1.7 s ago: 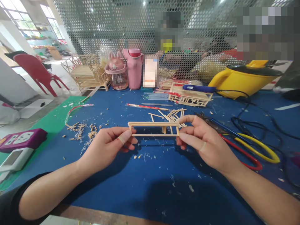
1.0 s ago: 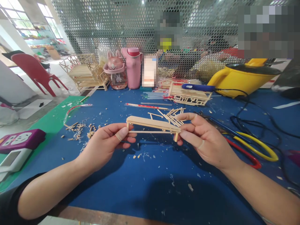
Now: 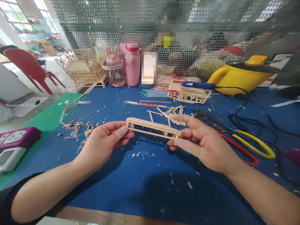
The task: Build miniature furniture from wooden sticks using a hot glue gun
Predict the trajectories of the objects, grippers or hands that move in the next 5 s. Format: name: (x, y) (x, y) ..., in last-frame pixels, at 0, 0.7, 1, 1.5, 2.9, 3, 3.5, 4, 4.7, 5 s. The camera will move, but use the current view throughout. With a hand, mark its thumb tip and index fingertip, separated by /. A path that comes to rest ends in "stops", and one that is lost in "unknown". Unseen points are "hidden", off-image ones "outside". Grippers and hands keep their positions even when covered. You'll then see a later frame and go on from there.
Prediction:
wooden stick platform with short legs: (153, 126) (154, 119) (152, 125) (151, 123) (151, 123) (151, 123) (153, 125) stops
long thin wooden stick: (151, 134) (151, 130) (128, 136) (171, 156) (156, 142) (153, 142) (155, 135) (167, 114) (149, 131) (152, 131)
left hand: (130, 125)/(131, 125) (134, 132)/(134, 132) (123, 136)/(125, 136) (129, 144)/(128, 150) (148, 146)/(157, 142) (148, 145)/(155, 143) (138, 139)/(138, 120) (124, 115)/(133, 116) (130, 128)/(133, 118) (137, 129)/(134, 118)
right hand: (174, 138)/(170, 118) (173, 131)/(169, 112) (171, 138)/(162, 122) (232, 163)/(210, 133) (164, 144)/(151, 136) (159, 146)/(150, 144) (178, 122)/(175, 129) (183, 130)/(174, 120) (176, 131)/(165, 127) (175, 132)/(165, 127)

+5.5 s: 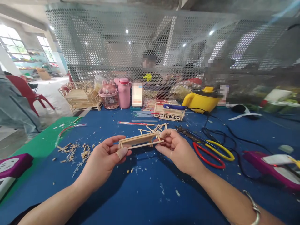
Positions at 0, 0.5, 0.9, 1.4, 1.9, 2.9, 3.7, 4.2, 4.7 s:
wooden stick platform with short legs: (140, 140) (140, 141) (141, 141) (139, 141) (139, 141) (131, 137) stops
long thin wooden stick: (142, 145) (141, 145) (141, 145) (141, 144) (145, 145) (142, 171) (130, 141) (140, 139) (136, 137)
blue-handled cutting pliers: (191, 136) (191, 136) (191, 136) (191, 136) (191, 136) (191, 136) (191, 135) (172, 123) (174, 130)
left hand: (131, 147)/(124, 137) (131, 147)/(125, 137) (125, 141)/(126, 136) (131, 146)/(125, 136) (131, 146)/(124, 137) (130, 158)/(127, 143) (134, 138)/(138, 155) (153, 146)/(148, 154) (137, 138)/(140, 152)
right hand: (156, 146)/(161, 140) (160, 141)/(160, 141) (159, 141)/(160, 142) (158, 142)/(160, 141) (158, 144)/(161, 144) (159, 158)/(161, 167) (196, 133)/(193, 137) (184, 156)/(178, 148) (176, 156)/(159, 129)

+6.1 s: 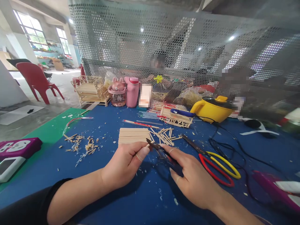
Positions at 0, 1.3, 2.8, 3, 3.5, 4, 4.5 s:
wooden stick platform with short legs: (135, 136) (135, 136) (149, 143) (149, 142) (146, 142) stops
long thin wooden stick: (144, 148) (149, 157) (147, 148) (147, 148) (149, 146) stops
blue-handled cutting pliers: (164, 156) (195, 147) stops
left hand: (148, 148)/(153, 153) (144, 156)/(152, 143) (137, 143)/(139, 137) (139, 145)/(139, 137) (140, 144)/(132, 136) stops
right hand: (170, 166)/(157, 144) (156, 159)/(148, 157) (164, 148)/(160, 147) (163, 147)/(159, 147) (166, 147)/(170, 144) (169, 142)/(172, 141) (171, 146)/(170, 140)

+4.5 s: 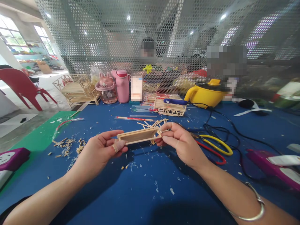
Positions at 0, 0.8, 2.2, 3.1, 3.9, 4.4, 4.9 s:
wooden stick platform with short legs: (138, 136) (142, 160) (139, 159) (139, 159) (139, 159) (138, 164) (137, 168)
long thin wooden stick: (140, 140) (139, 143) (138, 142) (138, 143) (138, 144) (135, 148) (133, 149)
left hand: (129, 139)/(123, 132) (125, 140)/(125, 143) (126, 143)/(126, 143) (125, 144)/(125, 144) (124, 145)/(127, 139) (124, 152)/(128, 143) (127, 161)/(127, 147)
right hand: (163, 137)/(161, 131) (156, 143)/(152, 143) (154, 142)/(151, 145) (154, 144)/(152, 145) (171, 100)/(172, 96) unknown

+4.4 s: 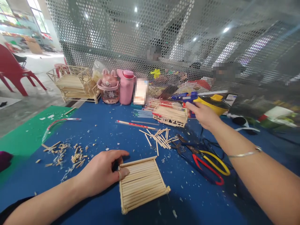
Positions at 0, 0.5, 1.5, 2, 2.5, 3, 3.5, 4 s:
long thin wooden stick: (138, 162) (136, 164) (136, 163) (135, 161) (132, 160) (126, 147) stops
blue hot glue gun: hidden hidden (183, 167) (182, 168) (185, 171) (158, 166) (148, 162) (147, 159)
left hand: (126, 167)/(130, 155) (129, 179)/(129, 160) (124, 168)/(127, 171) (123, 167)/(125, 168) (121, 165)/(123, 166) (117, 149)/(115, 159) stops

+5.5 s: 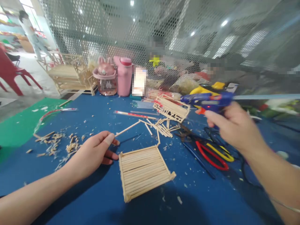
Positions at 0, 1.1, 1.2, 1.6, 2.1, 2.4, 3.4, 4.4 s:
long thin wooden stick: (127, 129) (147, 147) (146, 147) (141, 146) (141, 147) (140, 147) (145, 146) (145, 146)
blue hot glue gun: (209, 102) (186, 107) stops
left hand: (120, 132)/(118, 142) (125, 155)/(132, 153) (128, 157)/(133, 148) (127, 155)/(123, 144) (126, 152)/(126, 136) (125, 151)/(129, 136) (138, 151)/(139, 145) (135, 147)/(135, 150)
right hand: (208, 109)/(206, 111) (169, 150)/(161, 146) (166, 148)/(161, 146) (161, 144)/(158, 146) stops

